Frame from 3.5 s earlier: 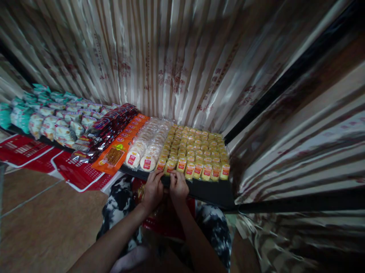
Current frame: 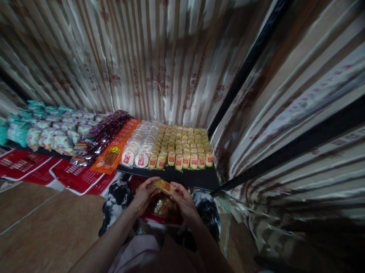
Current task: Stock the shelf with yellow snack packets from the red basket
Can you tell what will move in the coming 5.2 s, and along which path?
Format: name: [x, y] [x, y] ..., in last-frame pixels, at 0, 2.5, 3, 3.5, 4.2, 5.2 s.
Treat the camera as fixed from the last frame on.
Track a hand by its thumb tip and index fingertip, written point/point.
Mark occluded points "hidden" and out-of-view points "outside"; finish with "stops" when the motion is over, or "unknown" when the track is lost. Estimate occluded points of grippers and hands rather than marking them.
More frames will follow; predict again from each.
yellow snack packet with red label: [164, 186] [171, 163] stops
yellow snack packet with red label: hidden hidden hidden hidden [154, 197] [180, 178]
left hand: [160, 188]/[159, 179] [158, 206]/[165, 203] unknown

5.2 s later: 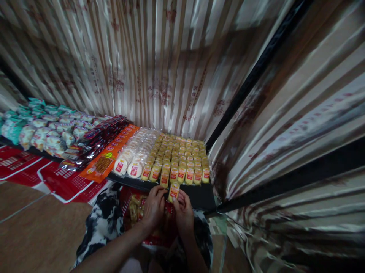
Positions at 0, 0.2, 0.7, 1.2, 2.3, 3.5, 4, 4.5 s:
yellow snack packet with red label: [174, 192] [176, 191] [173, 187] [174, 182] [175, 179] stops
left hand: [161, 197]/[167, 191] [163, 195]/[169, 187] [162, 189]/[168, 180] [162, 189]/[167, 181] [165, 193]/[172, 183] unknown
right hand: [175, 197]/[178, 191] [177, 195]/[179, 190] [175, 191]/[178, 186] [176, 186]/[179, 183] [177, 185]/[178, 181] [143, 219]/[139, 216] unknown

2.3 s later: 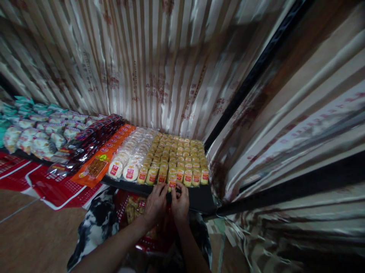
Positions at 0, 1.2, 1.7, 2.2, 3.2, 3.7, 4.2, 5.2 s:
yellow snack packet with red label: hidden hidden hidden hidden [142, 220] [155, 216] [184, 199] [180, 183]
right hand: [175, 188]/[176, 183] [139, 224]/[135, 220] unknown

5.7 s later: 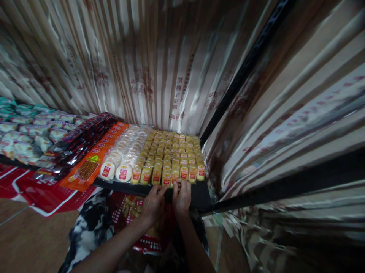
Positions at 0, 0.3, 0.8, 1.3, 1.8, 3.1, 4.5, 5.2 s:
yellow snack packet with red label: [176, 178] [176, 179] [175, 175] [175, 174] [175, 173] [174, 172] [174, 170] [175, 168]
left hand: [160, 197]/[168, 186] [160, 198]/[168, 186] [162, 195]/[168, 184] [163, 191]/[168, 182] [162, 192]/[168, 183] [158, 190]/[160, 179] [165, 180]/[167, 177] [167, 178]/[167, 174]
right hand: [177, 182]/[175, 183] [175, 184]/[175, 182] [175, 182]/[174, 180] [175, 181]/[174, 178] [172, 182]/[172, 178] [169, 178]/[171, 172] [170, 179]/[171, 171] [182, 182]/[180, 174]

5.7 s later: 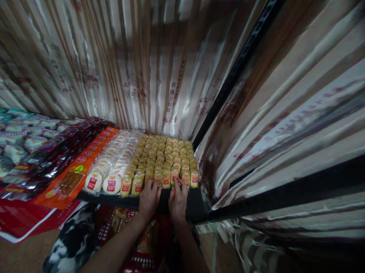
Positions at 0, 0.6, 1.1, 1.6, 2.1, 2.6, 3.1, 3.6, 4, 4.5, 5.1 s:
left hand: [159, 187]/[159, 183] [175, 195]/[181, 188] [181, 184]/[182, 178] [177, 190]/[181, 183] [180, 190]/[181, 178] [181, 189]/[183, 178] [180, 190]/[184, 178] [180, 188]/[182, 178] [181, 192]/[185, 182] [184, 190]/[187, 180] [184, 191]/[189, 182]

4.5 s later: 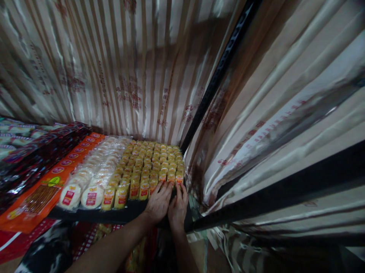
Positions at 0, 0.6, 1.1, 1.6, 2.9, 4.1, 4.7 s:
right hand: [178, 197]/[176, 184] [177, 181]/[178, 172] [176, 166]/[178, 162] [175, 163]/[175, 161] [174, 152]/[172, 153] [161, 154]/[161, 153] [168, 169]/[167, 164]

